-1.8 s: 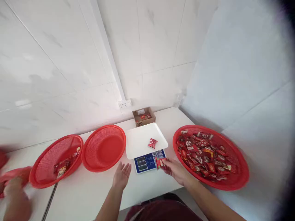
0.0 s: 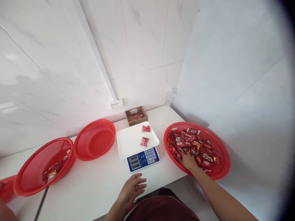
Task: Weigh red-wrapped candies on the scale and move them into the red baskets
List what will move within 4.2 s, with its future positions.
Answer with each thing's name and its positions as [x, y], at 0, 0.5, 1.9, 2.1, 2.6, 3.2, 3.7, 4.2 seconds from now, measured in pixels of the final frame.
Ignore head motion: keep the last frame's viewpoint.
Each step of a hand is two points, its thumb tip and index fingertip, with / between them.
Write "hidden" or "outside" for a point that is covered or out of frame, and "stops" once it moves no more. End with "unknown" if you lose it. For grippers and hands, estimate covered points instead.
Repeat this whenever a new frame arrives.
red candy with rectangular white label: hidden [194, 150] [153, 159] [145, 147] [137, 132] stops
dark red candy with round white label: hidden hidden [138, 177] [138, 177] [138, 178] [134, 151] [135, 139] [135, 139]
small red and gold candy: hidden hidden hidden hidden hidden hidden [181, 151] [149, 137]
left hand: [140, 176]/[141, 174] [142, 175]/[143, 174] [138, 177]/[136, 174] [138, 176]/[136, 174] [136, 175]/[135, 175] [133, 153]/[132, 150] [137, 172]/[137, 170] [136, 176]/[136, 174]
right hand: [178, 158]/[179, 153] [190, 149]/[191, 150] [148, 158]/[150, 159] [143, 149]/[142, 148] [175, 152]/[174, 150] [178, 159]/[177, 159] [182, 152]/[179, 152] [151, 138]/[150, 136]

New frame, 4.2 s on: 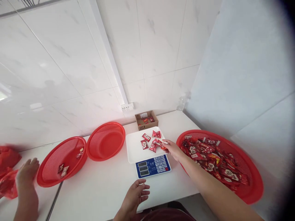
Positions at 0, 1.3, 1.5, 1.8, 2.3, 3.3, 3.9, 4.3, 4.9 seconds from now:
red candy with white pattern: [153, 147] [153, 147] [153, 147] [153, 147] [153, 147] [153, 147] [153, 147] [154, 146] [148, 142]
red candy with white lettering: [161, 144] [161, 144] [161, 144] [161, 144] [161, 144] [161, 144] [161, 144] [160, 142] [152, 146]
dark red candy with round white label: [144, 144] [144, 144] [144, 144] [144, 144] [144, 144] [144, 144] [138, 139] [105, 137] [105, 137]
small red and gold candy: [159, 143] [153, 135] stops
left hand: [145, 184]/[145, 182] [132, 194]/[133, 192] [132, 193]/[133, 191] [135, 178]/[136, 175] unknown
right hand: [162, 144]/[161, 142] [207, 166]/[206, 166] unknown

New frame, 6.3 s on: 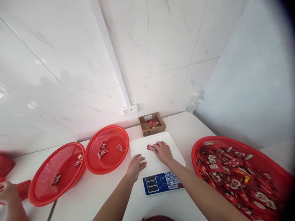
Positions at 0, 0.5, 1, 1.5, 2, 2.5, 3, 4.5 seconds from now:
bright red candy packet: [163, 149] [158, 163] [154, 170] [121, 153] [107, 154] stops
red candy with rectangular white label: [152, 148] [140, 152] [119, 139] stops
small red and gold candy: [160, 152] [159, 168] [155, 173] [120, 157] [107, 161] stops
small orange-red candy: hidden hidden hidden hidden hidden hidden [168, 171] [157, 148]
left hand: [143, 156]/[141, 154] [136, 150]/[137, 152] [149, 163]/[155, 168] [120, 153]/[121, 150] [131, 166]/[126, 158] [159, 189]/[158, 183] [165, 182]/[162, 174] [153, 197]/[150, 207]
right hand: [155, 150]/[153, 148] [155, 161]/[156, 159] [152, 177]/[148, 161] [170, 179]/[168, 162] [215, 188]/[215, 176] [226, 186]/[219, 182] [172, 167]/[171, 164] [216, 179]/[219, 177]

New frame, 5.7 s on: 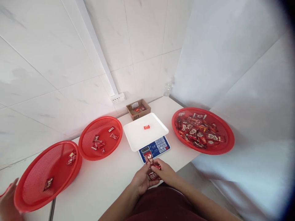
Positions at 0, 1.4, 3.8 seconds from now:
dark red patterned candy packet: [148, 157] [152, 129] [152, 129]
dark red candy with white label: [153, 176] [147, 163] [132, 132]
left hand: [149, 160]/[155, 164] [148, 165]/[145, 158] [146, 156]/[146, 157]
right hand: [153, 166]/[151, 165] [152, 156]/[150, 156] [194, 130]/[196, 132]

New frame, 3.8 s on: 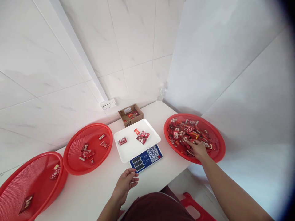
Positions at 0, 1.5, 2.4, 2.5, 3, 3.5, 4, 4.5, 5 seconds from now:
orange-red candy with yellow mark: hidden [135, 185] [145, 187] [144, 188] [143, 186] [139, 147] stops
dark red candy with white emblem: hidden [130, 191] [134, 191] [133, 191] [133, 188] [130, 183] [136, 184] [139, 187] [138, 187]
long red and gold candy packet: hidden hidden [137, 202] [137, 202] [138, 201] [134, 193] [137, 196] [134, 197] [135, 199]
left hand: [135, 171]/[135, 171] [133, 176]/[136, 177] [145, 186]/[143, 187] [144, 186]/[142, 187] [143, 184]/[141, 186] [136, 185]/[134, 179] [142, 184]/[141, 181] [140, 181]/[137, 185] [140, 180]/[142, 185]
right hand: [186, 139]/[188, 140] [139, 178]/[137, 173] [143, 191]/[144, 185] [143, 190]/[145, 187] [143, 185]/[146, 189] [143, 156]/[142, 155] [140, 183]/[141, 185] [139, 187]/[146, 192] [138, 185]/[146, 196]

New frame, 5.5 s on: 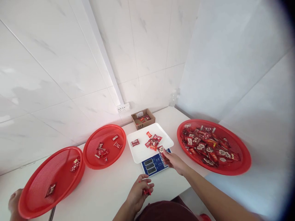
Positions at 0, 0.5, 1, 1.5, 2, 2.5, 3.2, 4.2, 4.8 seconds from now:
dark red candy with white emblem: [162, 150] [161, 144] [161, 144] [161, 144] [163, 144] [165, 144] [162, 153] [161, 187] [165, 185]
long red and gold candy packet: [147, 192] [153, 191] [162, 184] hidden hidden hidden [169, 160] [170, 189] [173, 188]
left hand: [149, 188]/[147, 177] [152, 175]/[148, 169] [156, 177]/[156, 176] [154, 182]/[154, 181] [152, 181]/[152, 180] [152, 181]/[152, 181] [154, 180]/[154, 177] [150, 172]/[150, 170] [146, 144]/[143, 140]
right hand: [162, 150]/[162, 157] [154, 178]/[153, 183] [164, 180]/[166, 181] [166, 153]/[164, 152] [162, 150]/[160, 145] [166, 151]/[163, 144] [165, 150]/[162, 152] [162, 176]/[159, 179] [165, 174]/[161, 179]

